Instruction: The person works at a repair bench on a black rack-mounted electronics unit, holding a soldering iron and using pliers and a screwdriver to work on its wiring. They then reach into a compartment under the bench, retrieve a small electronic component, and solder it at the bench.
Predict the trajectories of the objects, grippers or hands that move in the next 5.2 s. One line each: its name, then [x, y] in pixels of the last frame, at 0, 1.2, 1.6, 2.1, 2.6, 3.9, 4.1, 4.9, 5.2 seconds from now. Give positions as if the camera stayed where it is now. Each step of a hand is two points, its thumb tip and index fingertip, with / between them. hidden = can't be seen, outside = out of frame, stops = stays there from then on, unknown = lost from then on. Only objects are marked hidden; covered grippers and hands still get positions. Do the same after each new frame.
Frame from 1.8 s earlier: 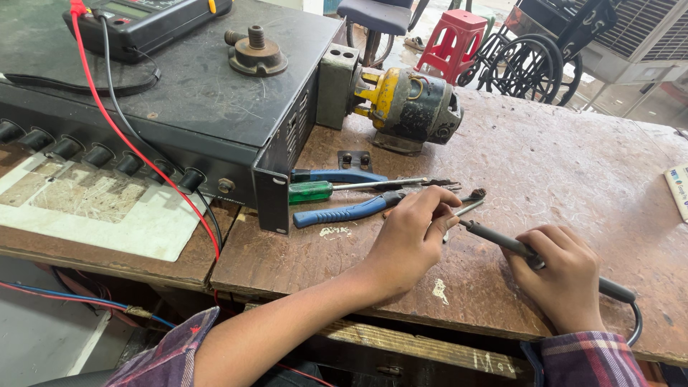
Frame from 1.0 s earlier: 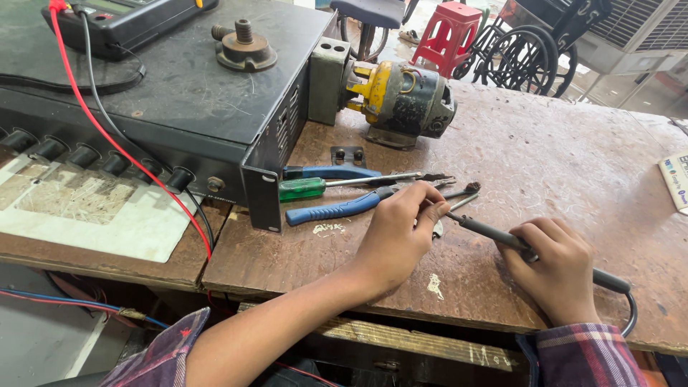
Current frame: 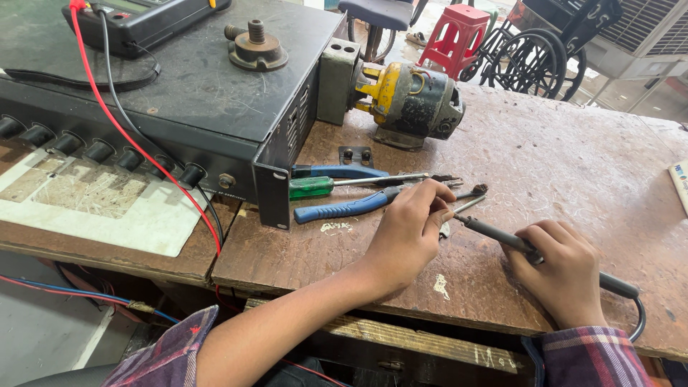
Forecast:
left hand: [447, 214]/[447, 202] [439, 240]/[432, 234] [451, 234]/[444, 228] [455, 262]/[450, 251] [458, 263]/[456, 253] [445, 232]/[462, 229] [420, 230]/[440, 224] [419, 273]/[424, 261] [425, 265]/[423, 258]
right hand: [509, 246]/[517, 242] [502, 242]/[516, 238] [496, 244]/[516, 239] [499, 244]/[516, 240] [507, 253]/[520, 240] [504, 255]/[522, 249] [502, 256]/[524, 251] [497, 257]/[521, 254] [495, 256]/[523, 257]

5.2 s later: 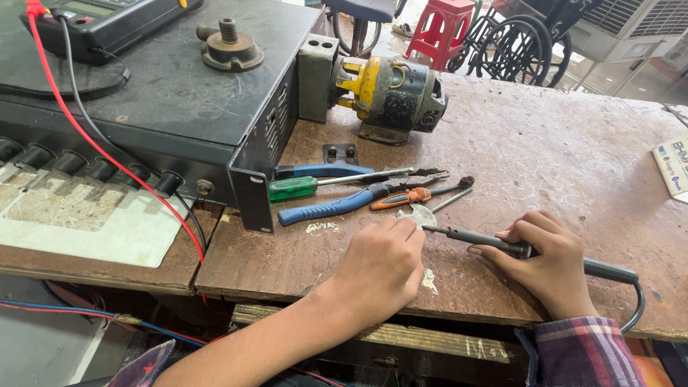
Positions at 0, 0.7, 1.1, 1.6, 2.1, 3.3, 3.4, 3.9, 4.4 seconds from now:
left hand: [412, 262]/[410, 255] [425, 238]/[434, 224] [459, 231]/[466, 226] [444, 230]/[454, 232] [438, 242]/[452, 233] [436, 242]/[458, 231] [435, 243]/[458, 232] [435, 238]/[458, 232] [440, 247]/[469, 235]

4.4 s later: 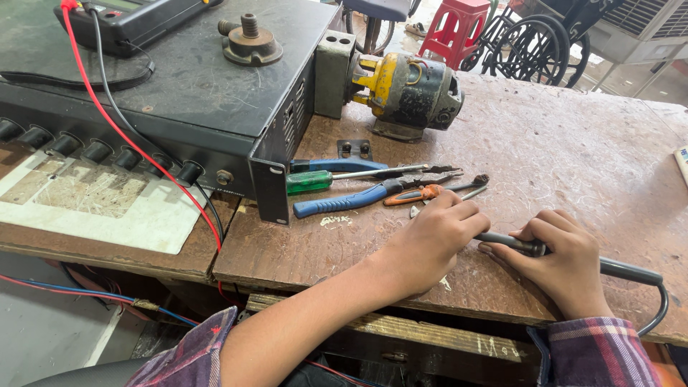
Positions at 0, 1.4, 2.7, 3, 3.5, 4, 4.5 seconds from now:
left hand: [452, 243]/[481, 231] [459, 239]/[477, 227] [458, 235]/[474, 220] [463, 234]/[480, 220] [457, 233]/[482, 217] [457, 233]/[478, 213] [460, 235]/[480, 222]

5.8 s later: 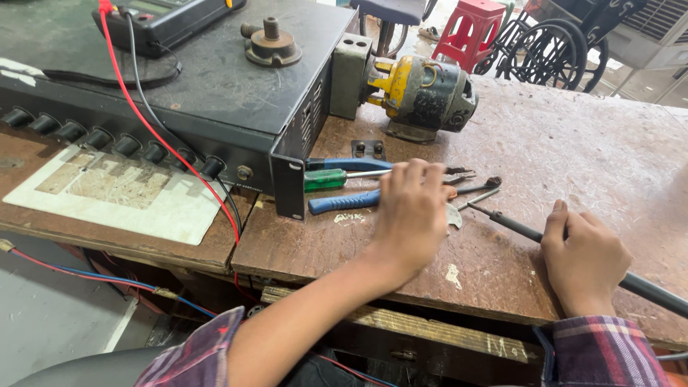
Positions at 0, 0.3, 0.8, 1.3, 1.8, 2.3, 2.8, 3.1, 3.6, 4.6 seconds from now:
grey soldering iron: [570, 252] [572, 250] [575, 250] [576, 250] [570, 249] [574, 249] [571, 252] [564, 249] [563, 245] [559, 239]
blue-handled pliers: [384, 181] [384, 181] [384, 181] [384, 181] [391, 179] [395, 180] [387, 186] [412, 156] [431, 180] [432, 184]
green-handled screwdriver: [364, 174] [364, 174] [374, 171] [403, 145] stops
left hand: [436, 196]/[440, 177] [369, 184]/[374, 166] [359, 179]/[368, 171] [381, 152]/[390, 150] [397, 201]/[376, 163] [389, 210]/[373, 167] [395, 209]/[374, 170] [409, 182]/[391, 150] [407, 198]/[423, 141] [402, 193]/[415, 152]
right hand: [558, 206]/[558, 241] [561, 209]/[562, 239] [555, 215]/[563, 237] [544, 250]/[549, 232] [541, 240]/[553, 239] [541, 228]/[555, 229] [540, 227]/[554, 229] [537, 225]/[548, 229] [523, 217]/[537, 222] [525, 214]/[542, 223]

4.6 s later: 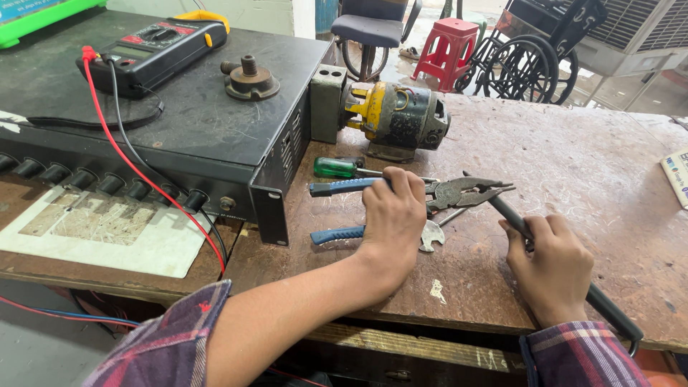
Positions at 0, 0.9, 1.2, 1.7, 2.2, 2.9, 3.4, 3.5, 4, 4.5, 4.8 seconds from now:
grey soldering iron: [541, 246] [542, 253] [531, 258] [511, 266] [503, 269] [501, 263] [522, 253] [524, 250] [544, 251] [541, 236] [539, 236]
blue-handled pliers: [414, 200] [405, 185] [383, 187] [385, 185] [440, 175] [436, 171] [423, 157] [424, 155] [436, 177] [477, 255] [518, 332]
left hand: [386, 211]/[396, 170] [393, 179]/[403, 164] [376, 175]/[388, 163] [395, 171]/[399, 163] [443, 184]/[459, 179] [443, 165]/[468, 149] [414, 129]/[440, 113] [413, 128]/[444, 108] [426, 153]/[451, 116] [578, 366]/[616, 336] [538, 311]/[538, 283]
right hand: [507, 224]/[523, 231] [520, 233]/[529, 238] [489, 240]/[507, 246] [475, 255]/[495, 248] [473, 266]/[481, 249] [476, 269]/[485, 254] [490, 237]/[508, 242] [495, 234]/[513, 241] [516, 231]/[528, 232] [521, 227]/[536, 238] [518, 231]/[538, 240]

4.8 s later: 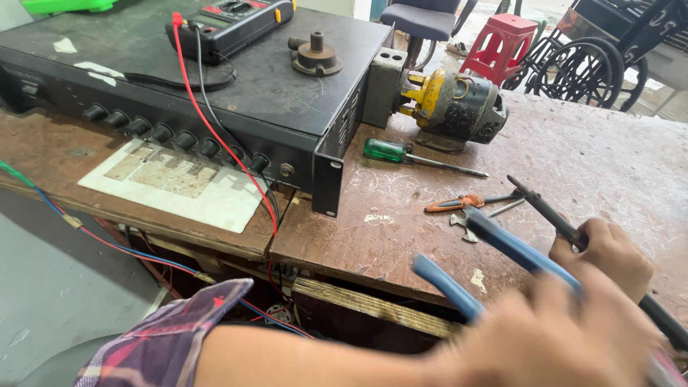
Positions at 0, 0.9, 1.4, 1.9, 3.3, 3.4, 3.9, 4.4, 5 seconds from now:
grey soldering iron: [584, 243] [586, 248] [579, 245] [578, 246] [563, 259] [556, 265] [552, 265] [548, 263] [566, 256]
blue-handled pliers: [559, 317] [464, 174] [455, 179] [451, 177] [439, 175] [441, 175] [463, 171] [481, 173] [458, 147]
left hand: [581, 303]/[586, 275] [446, 164]/[463, 133] [437, 168]/[450, 130] [432, 165]/[446, 129] [432, 154]/[441, 144] [436, 157]/[445, 146] [455, 154]/[467, 140] [480, 164]/[502, 152] [464, 129]/[478, 103]
right hand: [560, 236]/[582, 247] [563, 234]/[576, 242] [557, 234]/[569, 240] [556, 235]/[569, 239] [527, 246]/[547, 255] [517, 250]/[541, 262] [517, 255]/[538, 260] [509, 256]/[537, 261] [527, 232]/[552, 250]

